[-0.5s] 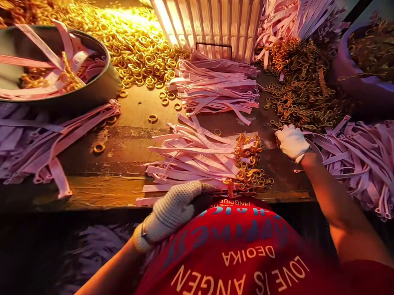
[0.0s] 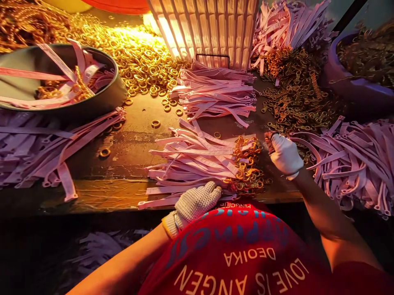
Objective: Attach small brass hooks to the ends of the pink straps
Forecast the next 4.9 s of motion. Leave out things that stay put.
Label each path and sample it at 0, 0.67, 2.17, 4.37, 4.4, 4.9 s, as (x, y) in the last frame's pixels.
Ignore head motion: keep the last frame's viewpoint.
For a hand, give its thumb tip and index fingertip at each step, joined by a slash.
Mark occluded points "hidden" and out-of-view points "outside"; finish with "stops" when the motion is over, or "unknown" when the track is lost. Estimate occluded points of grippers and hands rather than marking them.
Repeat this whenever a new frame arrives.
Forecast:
brass hook: (268, 143) (236, 175) hidden hidden hidden hidden
brass hook: hidden hidden hidden (264, 124) (268, 123) (257, 130)
left hand: (212, 197)/(219, 192) (237, 177)/(224, 190) (243, 130)/(241, 129) (203, 128)/(209, 140) (205, 127)/(214, 142) (223, 152)/(230, 148)
right hand: (273, 146)/(266, 139) (242, 182)/(236, 182) unknown

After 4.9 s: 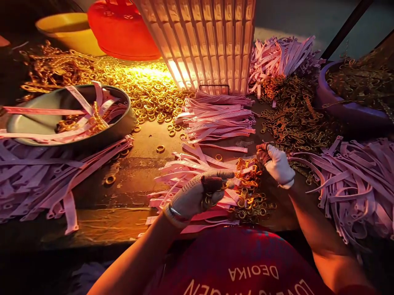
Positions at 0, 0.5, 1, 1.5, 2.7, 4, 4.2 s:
pink strap: (225, 147) (225, 147) (225, 147) (225, 147) (225, 147) (225, 147) (217, 145)
brass hook: (258, 153) (237, 184) (237, 185) (236, 186) (227, 183) (239, 180) hidden
brass ring: hidden (233, 192) (230, 197) (230, 195) (224, 187) (237, 182) hidden
left hand: (225, 181)/(232, 174) (238, 189)/(237, 188) (233, 191)/(230, 193) (235, 188)/(232, 198) unknown
right hand: (262, 154)/(256, 150) (241, 191)/(235, 181) (242, 187)/(240, 177) (239, 191)/(236, 183) (227, 180)/(226, 175) (240, 191)/(240, 188) unknown

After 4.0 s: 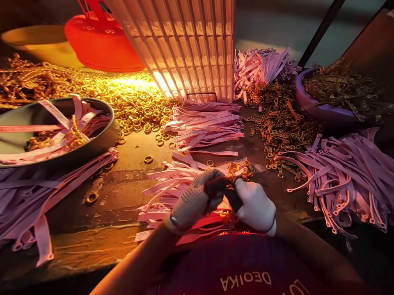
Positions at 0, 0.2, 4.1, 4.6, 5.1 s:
brass hook: hidden hidden (235, 177) (234, 174) (249, 160)
left hand: (226, 178)/(222, 187) (236, 157)/(235, 159) (236, 183)/(225, 191) (233, 171)/(225, 181) (223, 121)/(220, 121)

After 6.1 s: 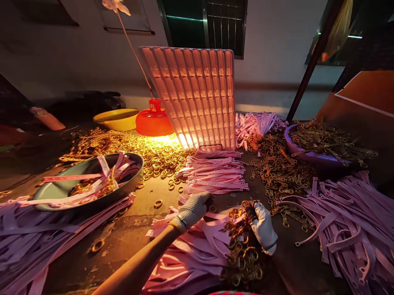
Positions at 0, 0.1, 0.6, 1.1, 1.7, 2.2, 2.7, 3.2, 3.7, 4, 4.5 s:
pink strap: hidden hidden (205, 190) (205, 207) (233, 203) (229, 203) (226, 207) (220, 207) (214, 226) (211, 215) (211, 215)
brass hook: (249, 204) (237, 201) (216, 184) (211, 212) (223, 219) (229, 221) (231, 228) (234, 230) (243, 230) hidden hidden
brass hook: hidden hidden hidden hidden hidden hidden hidden hidden hidden (273, 205) (259, 213)
right hand: (252, 211)/(246, 204) (243, 207)/(237, 202) (220, 192)/(217, 191) (216, 217)/(214, 218) (237, 231)/(230, 225) (242, 233)/(232, 226) (233, 246)/(234, 241) (246, 244)/(238, 237) (250, 240)/(245, 234) (278, 217)/(271, 211) (265, 220)/(259, 209)

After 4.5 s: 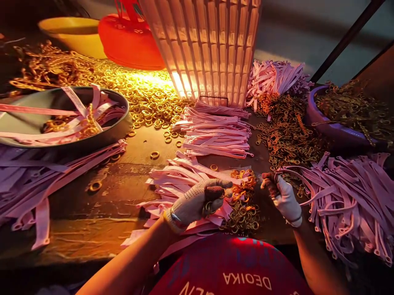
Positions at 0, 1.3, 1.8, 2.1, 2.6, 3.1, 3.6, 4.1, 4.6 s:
pink strap: hidden hidden hidden (214, 151) (209, 158) (211, 163) (212, 162) (212, 165) (214, 172)
brass hook: (262, 179) (243, 184) (255, 174) (254, 171) (244, 176) (235, 183) (231, 183) (230, 189) hidden
left hand: (226, 189)/(229, 186) (245, 182)/(235, 188) (241, 165)/(238, 167) (242, 163)/(244, 161) (240, 171)/(233, 180) (238, 183)/(229, 194) (229, 188)/(224, 197) (225, 196)/(227, 200) (199, 174)/(198, 171)
right hand: (267, 186)/(263, 176) (243, 199)/(243, 197) (252, 182)/(247, 180) (254, 179)/(250, 172) (248, 193)/(243, 185) (241, 185)/(239, 188) (243, 195)/(235, 185) (235, 200)/(234, 193) unknown

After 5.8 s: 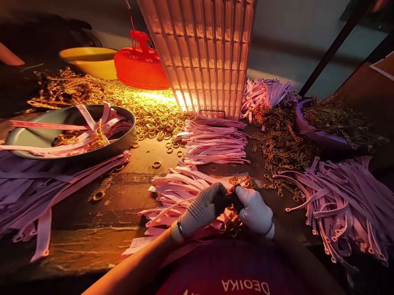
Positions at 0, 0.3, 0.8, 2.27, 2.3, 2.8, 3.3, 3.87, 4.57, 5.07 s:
pink strap: hidden hidden (214, 158) (203, 172) (202, 172) (204, 175) (206, 181) (195, 178) hidden hidden
brass hook: (233, 190) (234, 194) (248, 183) (233, 189) (234, 190) (229, 194) hidden hidden hidden hidden
brass hook: hidden hidden hidden hidden hidden hidden hidden (266, 180) (220, 189) (222, 197)
brass ring: hidden hidden hidden hidden hidden hidden hidden (196, 214) (212, 201) (218, 206)
left hand: (232, 196)/(224, 201) (230, 184)/(223, 195) (234, 159)/(236, 160) (227, 194)/(226, 200) (228, 193)/(225, 200) (225, 203)/(226, 208) (200, 186)/(200, 183) (208, 195)/(215, 187) (219, 197)/(227, 187) (212, 206)/(215, 188)
right hand: (237, 203)/(232, 201) (231, 201)/(235, 204) (247, 192)/(243, 187) (244, 200)/(236, 191) (244, 200)/(235, 190) (239, 206)/(237, 201) unknown

